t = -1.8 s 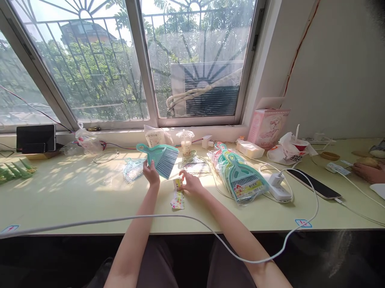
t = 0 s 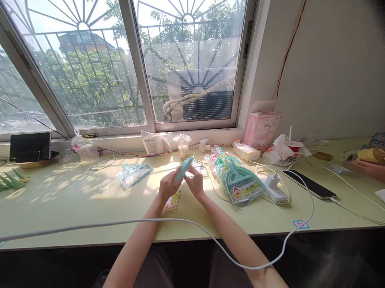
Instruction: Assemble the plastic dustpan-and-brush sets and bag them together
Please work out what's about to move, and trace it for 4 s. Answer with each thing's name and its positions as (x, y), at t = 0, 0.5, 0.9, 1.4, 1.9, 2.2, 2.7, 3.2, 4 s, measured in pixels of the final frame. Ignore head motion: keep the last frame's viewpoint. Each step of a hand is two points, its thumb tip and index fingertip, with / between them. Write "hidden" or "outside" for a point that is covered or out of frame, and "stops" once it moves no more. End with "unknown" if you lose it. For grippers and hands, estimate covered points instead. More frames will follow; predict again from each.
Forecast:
teal dustpan: (183, 170) (170, 162) (162, 162) (169, 168) (167, 179) (168, 179) (165, 178) (159, 169) (181, 180)
teal brush with blue bristles: (185, 170) (187, 169) (197, 165) (189, 176) (189, 185) (188, 185) (188, 186) (187, 187) (181, 175)
left hand: (182, 179)/(182, 167) (159, 168)/(158, 160) (148, 165)/(151, 162) (156, 163)/(160, 168) (158, 172)/(157, 174) (157, 175)/(155, 174) (151, 174)/(153, 172) (146, 167)/(148, 165) (181, 171)/(180, 166)
right hand: (182, 172)/(184, 165) (185, 169)/(186, 162) (198, 162)/(199, 158) (190, 166)/(192, 167) (190, 175)/(192, 178) (193, 177)/(192, 176) (197, 178)/(195, 178) (194, 176)/(192, 177) (191, 166)/(192, 164)

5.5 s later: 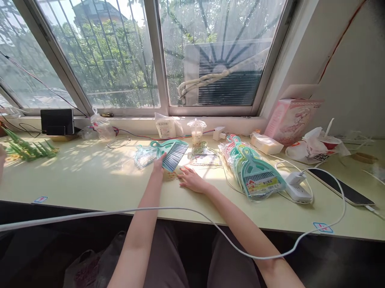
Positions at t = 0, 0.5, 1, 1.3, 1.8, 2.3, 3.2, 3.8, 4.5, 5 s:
teal dustpan: hidden (173, 153) (177, 153) (185, 153) (192, 154) (193, 153) (191, 151) (196, 155) (196, 159) (196, 164)
teal brush with blue bristles: hidden (175, 153) (177, 154) (185, 151) (192, 152) (192, 151) (190, 149) (196, 153) (194, 159) (194, 163)
colorful paper label: (180, 174) (182, 189) (189, 184) (192, 164) (199, 159) (199, 160) (195, 159) (200, 159) (201, 162) (201, 164)
clear plastic bag: (144, 158) (144, 158) (144, 158) (144, 158) (144, 158) (144, 158) (144, 158) (145, 157) (160, 163) (160, 167)
right hand: (180, 186)/(176, 179) (186, 182)/(184, 178) (192, 179)/(188, 168) (198, 160)/(201, 149) (202, 153)/(208, 150) (202, 154)/(206, 151) (198, 156)/(200, 155) (203, 157)/(207, 156) (204, 161)/(207, 159) (205, 164)/(207, 161)

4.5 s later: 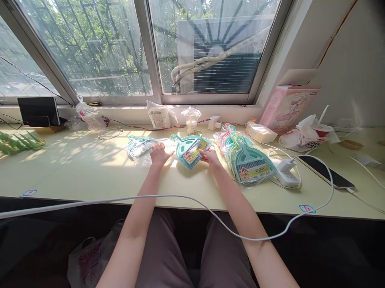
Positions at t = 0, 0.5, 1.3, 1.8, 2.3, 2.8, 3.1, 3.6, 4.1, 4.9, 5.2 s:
teal dustpan: (190, 150) (190, 155) (188, 149) (191, 143) (189, 138) (182, 144) (188, 139) (193, 136) (192, 139) (177, 139) (187, 143)
teal brush with blue bristles: (188, 149) (188, 154) (187, 147) (190, 140) (189, 135) (181, 140) (188, 135) (194, 131) (193, 135) (178, 136) (188, 140)
colorful paper label: (195, 152) (195, 155) (194, 151) (195, 148) (192, 146) (187, 151) (192, 146) (196, 143) (195, 145) (179, 143) (188, 147)
clear plastic bag: (153, 154) (153, 158) (173, 135) (183, 137) (187, 137) (182, 143) (188, 139) (194, 136) (193, 140) (180, 140) (189, 144)
left hand: (174, 152)/(168, 149) (167, 155)/(164, 152) (169, 144)/(172, 143) (180, 147)/(184, 148) (174, 145)/(172, 138) (171, 138)/(185, 138) (167, 138)/(185, 138) (176, 139)/(192, 141) (191, 149)/(188, 144) (172, 148)/(171, 146) (181, 151)/(180, 151)
right hand: (198, 151)/(201, 149) (199, 154)/(202, 151) (195, 150)/(198, 148) (196, 147)/(198, 146) (197, 145)/(199, 144) (191, 147)/(191, 145) (196, 145)/(197, 143) (200, 143)/(201, 142) (198, 145)/(200, 144) (201, 144)/(197, 143) (201, 140)/(202, 141)

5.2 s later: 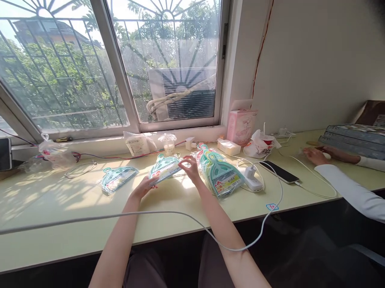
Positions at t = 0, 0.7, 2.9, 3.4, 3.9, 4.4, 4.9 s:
teal dustpan: (165, 167) (166, 165) (116, 177) stops
teal brush with blue bristles: (165, 165) (165, 163) (116, 175) stops
clear plastic bag: (167, 169) (166, 167) (117, 179) stops
lime green dustpan: hidden hidden (175, 168) (176, 168) (172, 173) (165, 162) (172, 163)
lime green brush with gray bristles: hidden hidden (174, 167) (176, 166) (172, 170) (164, 160) (172, 162)
colorful paper label: hidden hidden (175, 174) (176, 173) (172, 178) (167, 165) (175, 170)
clear plastic bag: hidden hidden (175, 171) (176, 169) (172, 174) (165, 163) (173, 165)
left hand: (161, 177)/(160, 176) (163, 174)/(161, 165) (124, 176)/(119, 169) (169, 174)/(165, 176) (166, 173)/(164, 172) (158, 167)/(156, 161) (159, 166)/(163, 162)
right hand: (179, 163)/(180, 164) (183, 163)/(183, 160) (185, 171)/(182, 166) (185, 174)/(184, 177) (180, 176)/(179, 179) (173, 172)/(174, 177) (178, 169)/(181, 169)

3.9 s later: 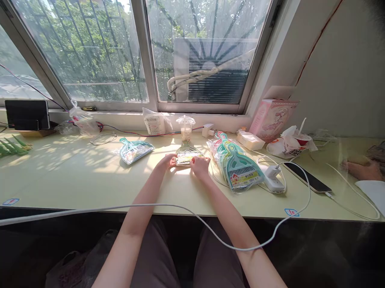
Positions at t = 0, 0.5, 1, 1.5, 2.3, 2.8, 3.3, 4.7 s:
lime green dustpan: (186, 156) (180, 144) (188, 147) (180, 152) (180, 155) (188, 147) hidden (191, 148)
lime green brush with gray bristles: (186, 154) (179, 142) (187, 145) (179, 149) (179, 154) (188, 144) hidden (192, 148)
colorful paper label: (185, 161) (182, 148) (190, 153) (184, 158) (187, 160) (193, 153) (188, 167) (193, 175)
clear plastic bag: (186, 158) (181, 145) (188, 148) (176, 148) (158, 131) (102, 147) (106, 151) (106, 151)
left hand: (180, 155)/(178, 154) (173, 148)/(171, 142) (175, 147)/(178, 144) (158, 138)/(161, 136) (153, 134)/(148, 136) (124, 136)/(108, 134) unknown
right hand: (193, 160)/(192, 163) (187, 155)/(187, 160) (193, 154)/(195, 154) (189, 157)/(191, 156) (191, 156)/(191, 156) (195, 151)/(201, 155) (193, 161)/(194, 152) (189, 151)/(191, 145)

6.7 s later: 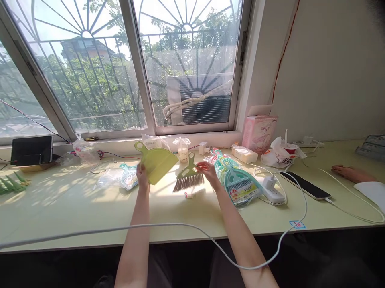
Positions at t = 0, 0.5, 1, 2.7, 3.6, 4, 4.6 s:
lime green dustpan: (158, 162) (187, 173) (189, 175) (180, 167) (184, 168) stops
lime green brush with gray bristles: (189, 176) (188, 170) (189, 172) (180, 165) (183, 166) stops
colorful paper label: (194, 194) (194, 194) (194, 194) (186, 172) stops
left hand: (144, 161)/(146, 160) (184, 171)/(182, 164) (182, 170)/(183, 166) (175, 168)/(175, 165) (184, 173)/(179, 166) stops
right hand: (194, 167)/(195, 166) (196, 164)/(197, 165) (193, 167)/(192, 165) (189, 170)/(197, 158) (192, 169)/(193, 170) (194, 170)/(205, 166) (189, 174)/(192, 173)

